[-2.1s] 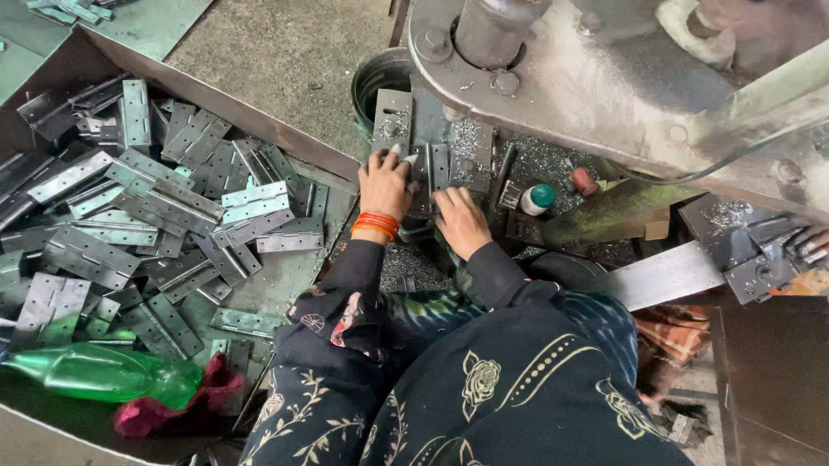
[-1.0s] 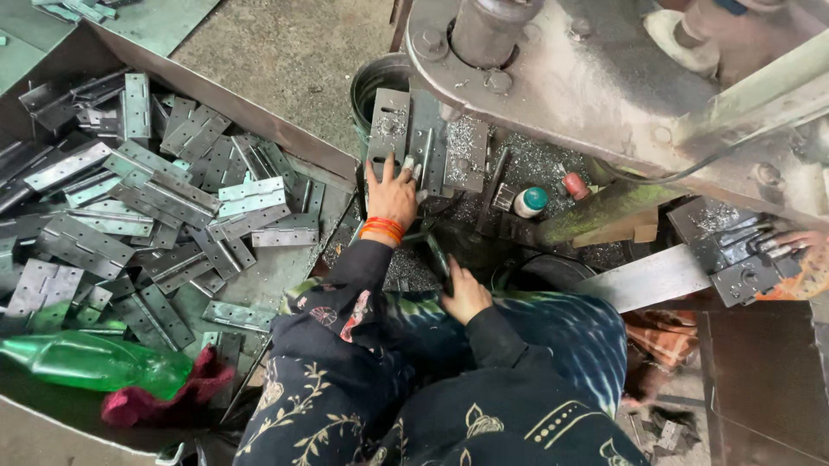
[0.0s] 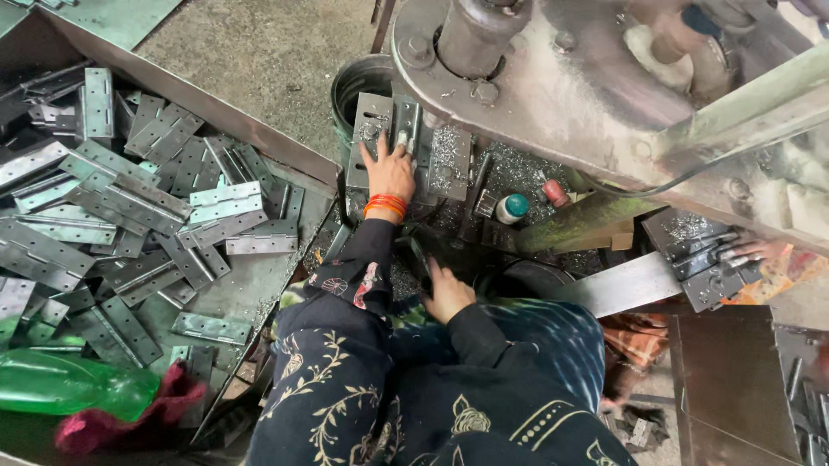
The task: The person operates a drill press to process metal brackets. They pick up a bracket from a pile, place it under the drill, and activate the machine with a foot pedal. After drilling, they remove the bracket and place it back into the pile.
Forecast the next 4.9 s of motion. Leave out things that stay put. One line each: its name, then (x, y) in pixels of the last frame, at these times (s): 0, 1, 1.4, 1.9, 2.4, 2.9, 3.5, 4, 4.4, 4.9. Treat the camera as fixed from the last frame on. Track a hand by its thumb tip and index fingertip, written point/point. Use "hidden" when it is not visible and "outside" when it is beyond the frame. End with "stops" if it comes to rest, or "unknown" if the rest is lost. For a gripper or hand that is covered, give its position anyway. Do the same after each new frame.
steel hinge bracket: hidden hidden hidden (228, 331) (228, 314) (240, 240) (409, 186) (404, 173) (407, 160) (411, 149)
left hand: (412, 161)/(407, 156) (406, 156)/(398, 148) (282, 255)/(273, 238) (210, 346)/(225, 309) (212, 332)/(214, 299) (253, 253)/(226, 225) (402, 239)/(403, 198) (396, 210)/(394, 191) (397, 192)/(395, 186) (402, 182)/(397, 176)
right hand: (423, 300)/(432, 256) (424, 301)/(433, 259) (426, 291)/(431, 260) (424, 289)/(427, 256) (423, 289)/(427, 258) (422, 289)/(426, 256) (421, 289)/(427, 255) (420, 300)/(427, 250) (416, 316)/(430, 270) (425, 286)/(435, 247)

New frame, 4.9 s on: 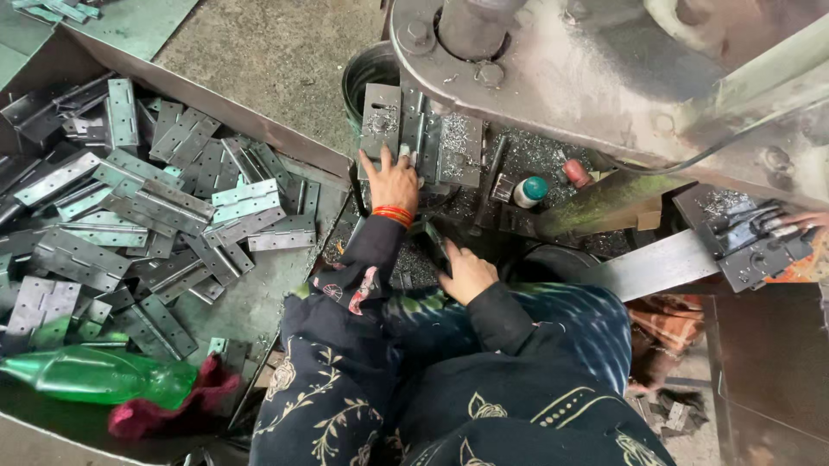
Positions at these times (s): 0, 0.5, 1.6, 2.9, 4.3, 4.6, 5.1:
steel hinge bracket: (420, 137) (421, 137) (417, 122) (416, 168) (419, 153) (419, 150) (409, 125)
left hand: (412, 172)/(407, 166) (413, 166)/(407, 157) (409, 154)/(407, 139) (406, 190)/(405, 179) (410, 189)/(412, 175) (416, 192)/(411, 179) (411, 165)/(405, 161)
right hand: (441, 277)/(449, 237) (442, 294)/(450, 248) (432, 302)/(439, 261) (434, 275)/(438, 236) (445, 285)/(454, 246) (438, 297)/(451, 263) (437, 282)/(450, 247)

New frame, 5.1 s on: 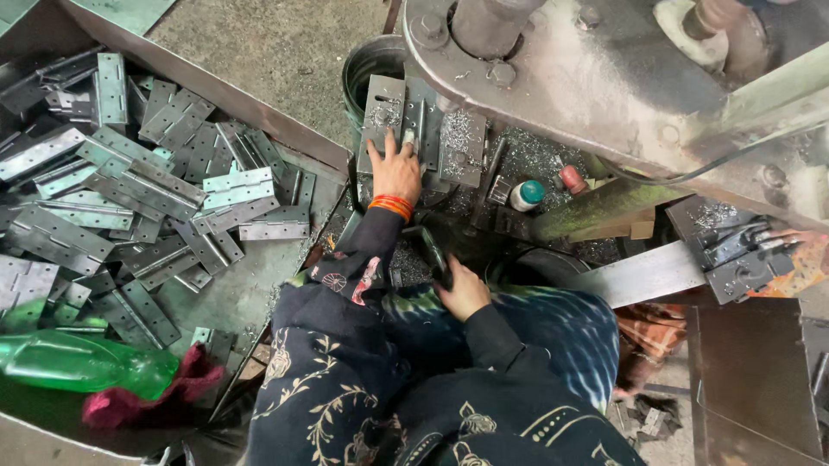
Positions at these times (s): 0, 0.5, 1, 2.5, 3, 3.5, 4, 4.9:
bent metal lever handle: (429, 241) (433, 241) (431, 243) (424, 236) (438, 249) (438, 249) (438, 249) (382, 232)
steel hinge bracket: (420, 127) (425, 133) (430, 135) (416, 101) stops
left hand: (416, 166)/(410, 162) (422, 174)/(414, 169) (422, 168)/(420, 154) (403, 178)/(394, 155) (343, 203)/(337, 184) (332, 199)/(325, 180) (278, 216)/(266, 200) (254, 229)/(258, 213)
right hand: (434, 286)/(450, 252) (439, 283)/(453, 244) (439, 295)/(454, 255) (431, 289)/(447, 251) outside outside unknown

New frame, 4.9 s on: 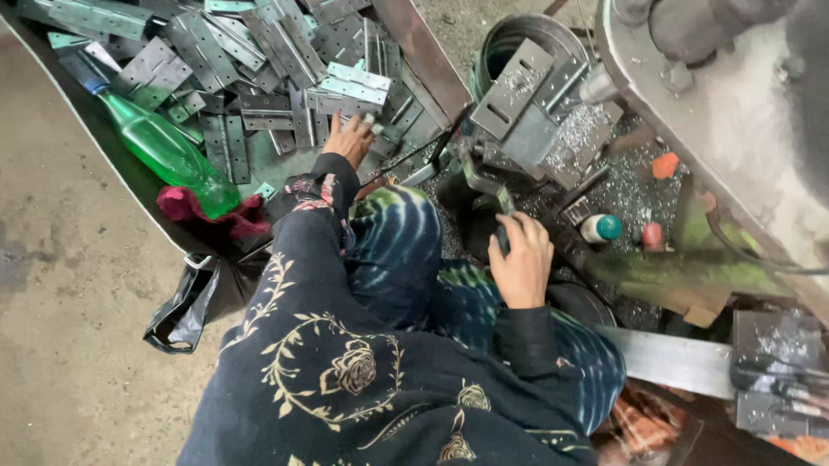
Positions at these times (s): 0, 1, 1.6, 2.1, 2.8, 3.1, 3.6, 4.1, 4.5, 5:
bent metal lever handle: (500, 195) (509, 205) (523, 217) (508, 215) (502, 207) (500, 204) (507, 208) (523, 220) (527, 231) (517, 232)
steel hinge bracket: hidden hidden (359, 161) (354, 167) (362, 177) (366, 180) (354, 170) (564, 141) (555, 148) (555, 143)
left hand: (364, 144)/(374, 133) (354, 178)/(355, 171) (337, 168)/(341, 160) (340, 175)/(341, 162) (341, 179)/(349, 157) (341, 180)/(345, 153) (345, 173)/(335, 141) (542, 168)/(565, 151) (528, 192)/(565, 175) (526, 173)/(531, 164)
right hand: (494, 238)/(500, 216) (507, 248)/(509, 235) (512, 256)/(514, 244) (508, 256)/(510, 245) (512, 254)/(514, 241) (515, 252)/(517, 238) (524, 252)/(532, 233) (525, 253)/(532, 238) (521, 253)/(534, 232) (499, 275)/(534, 241)

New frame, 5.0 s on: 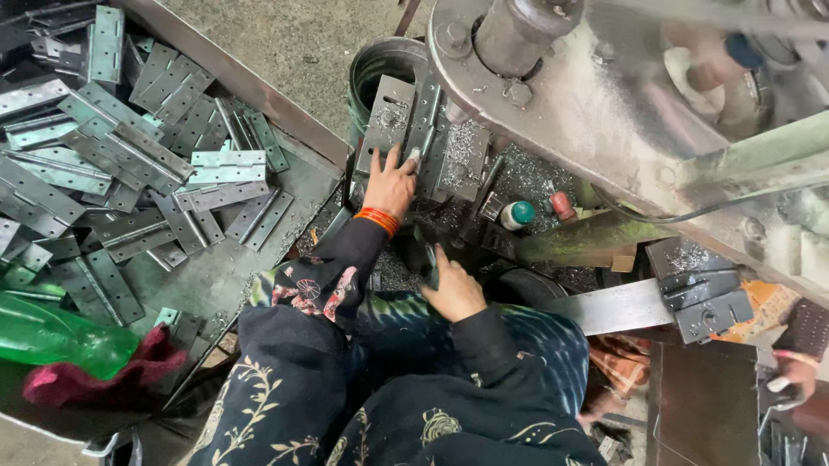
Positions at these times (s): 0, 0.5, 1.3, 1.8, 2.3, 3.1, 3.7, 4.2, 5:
steel hinge bracket: (425, 149) (423, 140) (422, 136) (428, 127) (427, 121) (436, 101) (426, 166) (427, 183) (424, 160)
left hand: (409, 185)/(412, 174) (415, 181)/(409, 170) (416, 170)/(410, 157) (422, 161)/(417, 154) (421, 164)/(416, 153) (425, 143)/(418, 128) (413, 204)/(407, 197) (409, 189)/(410, 175) (420, 200)/(415, 172)
right hand: (421, 290)/(442, 245) (422, 286)/(439, 250) (419, 279)/(436, 242) (421, 283)/(438, 248) (414, 296)/(433, 261) (414, 294)/(434, 255) (429, 275)/(444, 240) (451, 241)/(469, 210) (431, 215)/(429, 188)

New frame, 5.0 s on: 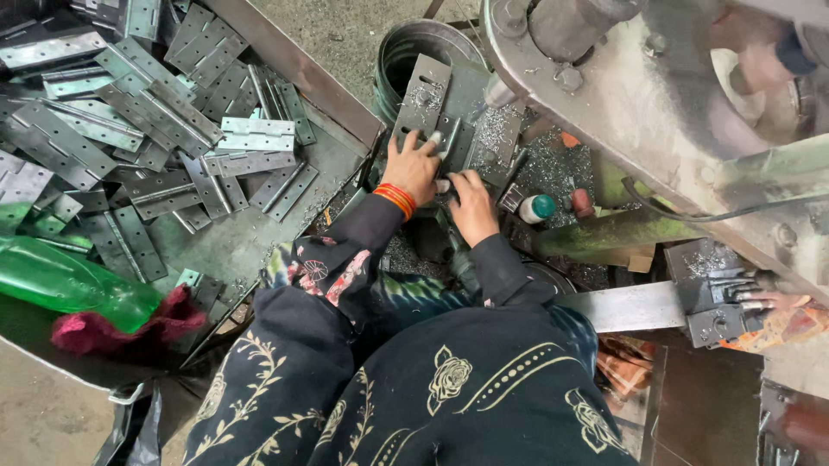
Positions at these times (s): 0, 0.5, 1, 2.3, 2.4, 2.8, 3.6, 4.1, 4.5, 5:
bent metal lever handle: (447, 227) (431, 229) (438, 225) (432, 230) (436, 226) (422, 234) (427, 235) (418, 215) (421, 213) (431, 212)
steel hinge bracket: (448, 142) (446, 134) (445, 131) (450, 115) (451, 110) (454, 101) (458, 86) stops
steel hinge bracket: (284, 188) (284, 188) (284, 188) (284, 188) (284, 188) (284, 188) (284, 188) (283, 187) (272, 188) (279, 168)
left hand: (439, 183)/(436, 155) (425, 168)/(430, 154) (424, 173)/(430, 153) (437, 148)/(435, 141) (437, 146)/(436, 138) (440, 145)/(434, 138) (438, 138)/(433, 120) (287, 199)/(278, 184) (273, 212)/(247, 184) (263, 179)/(238, 152)
right hand: (450, 198)/(451, 171) (426, 275)/(446, 239) (434, 263)/(454, 226) (428, 273)/(447, 240) (432, 264)/(449, 232) (416, 282)/(438, 246) (421, 279)/(441, 245) (431, 258)/(444, 224) stops

